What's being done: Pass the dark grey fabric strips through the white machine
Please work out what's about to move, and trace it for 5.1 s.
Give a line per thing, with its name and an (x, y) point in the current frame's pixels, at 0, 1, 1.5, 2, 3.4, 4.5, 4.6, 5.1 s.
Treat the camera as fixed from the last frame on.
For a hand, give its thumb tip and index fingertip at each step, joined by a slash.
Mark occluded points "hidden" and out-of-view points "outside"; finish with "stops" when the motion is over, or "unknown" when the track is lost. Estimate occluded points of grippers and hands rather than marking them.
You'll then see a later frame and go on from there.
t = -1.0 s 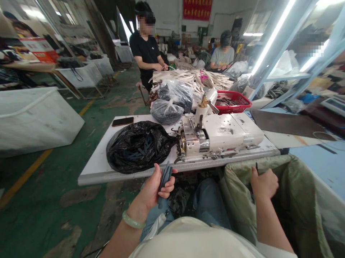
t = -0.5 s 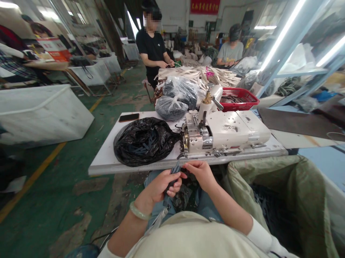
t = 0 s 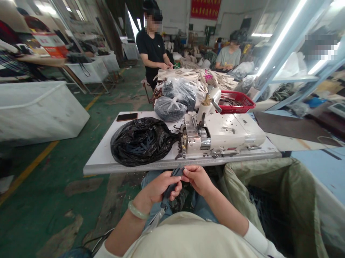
bunch of dark grey fabric strips: (172, 182) (166, 166) (160, 175) (160, 173) (168, 171) (170, 173) (174, 174) (170, 179)
dark grey fabric strip: hidden (181, 176) (197, 138) (239, 146) hidden hidden hidden hidden
left hand: (182, 178)/(186, 181) (179, 168)/(170, 171) (163, 160)/(164, 171) (165, 166)/(168, 167) (183, 175)/(177, 179) (167, 159)/(181, 171) (172, 159)/(185, 172) (180, 174)/(182, 183)
right hand: (184, 170)/(183, 171) (184, 182)/(179, 186) (197, 135)/(199, 142) (246, 151)/(235, 154) (189, 165)/(185, 165) unknown

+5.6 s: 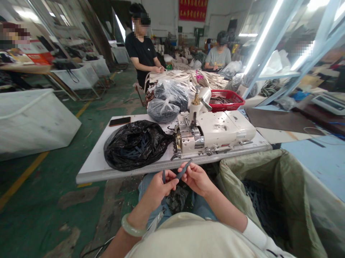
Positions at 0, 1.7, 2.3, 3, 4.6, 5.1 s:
bunch of dark grey fabric strips: (164, 178) (163, 176) (171, 173) (175, 170) hidden hidden
dark grey fabric strip: (184, 170) (248, 153) hidden hidden hidden hidden
left hand: (179, 179)/(176, 180) (157, 157)/(175, 162) (163, 162)/(171, 161) (173, 167)/(175, 165) (137, 159)/(146, 147) (136, 141)/(135, 139)
right hand: (188, 168)/(183, 167) (247, 156)/(242, 161) (172, 181)/(173, 189) (182, 171)/(177, 173) unknown

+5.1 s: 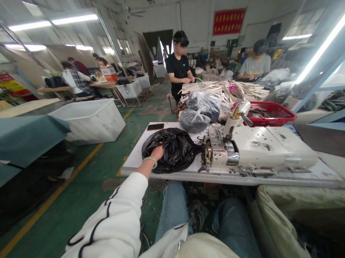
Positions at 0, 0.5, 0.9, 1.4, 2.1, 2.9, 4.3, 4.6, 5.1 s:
small bunch of dark grey fabric strips: hidden (172, 155) (199, 188) (195, 178) (190, 177) (189, 184) (202, 188) (195, 187) (195, 189)
dark grey fabric strip: hidden hidden hidden (216, 178) (226, 163) (290, 175) hidden hidden hidden
dark grey fabric strip: hidden hidden hidden hidden hidden hidden (224, 163) (227, 152) (234, 152)
left hand: (169, 146)/(168, 143) (177, 148)/(179, 152) (212, 180)/(212, 188) (210, 184)/(209, 186) (201, 175)/(203, 187) (199, 181)/(199, 190) (216, 193)/(216, 201) (203, 184)/(202, 192) (207, 195)/(202, 195)

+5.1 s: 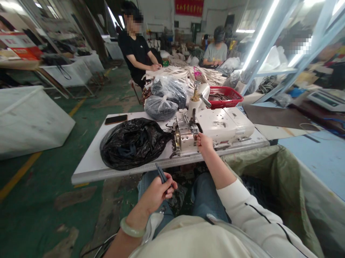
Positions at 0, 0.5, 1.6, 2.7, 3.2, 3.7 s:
small bunch of dark grey fabric strips: (162, 176) (173, 175) hidden (163, 171) (198, 177) (178, 165)
left hand: (174, 178)/(170, 179) (179, 173)/(182, 183) unknown
right hand: (197, 131)/(198, 135) (244, 167)/(248, 167) (190, 134)/(193, 141) unknown

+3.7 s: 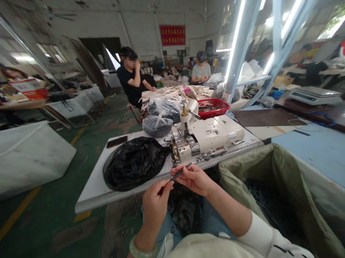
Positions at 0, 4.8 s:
left hand: (172, 184)/(172, 183) (145, 164)/(144, 161)

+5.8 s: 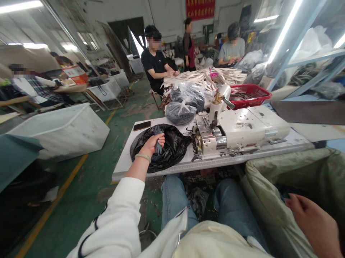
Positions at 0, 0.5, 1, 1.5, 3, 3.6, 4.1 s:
thick bunch of dark grey fabric strips: (158, 140) (194, 187) (191, 193) (199, 191) (187, 181) (188, 182) (189, 183)
dark grey fabric strip: hidden hidden (215, 166) (218, 175) (215, 150) (215, 136) (285, 153)
left hand: (167, 135)/(162, 138) (207, 179)/(205, 179) (202, 184)/(202, 184) (213, 181)/(207, 187) (197, 169)/(191, 173) (197, 169)/(193, 175) (200, 171)/(197, 177)

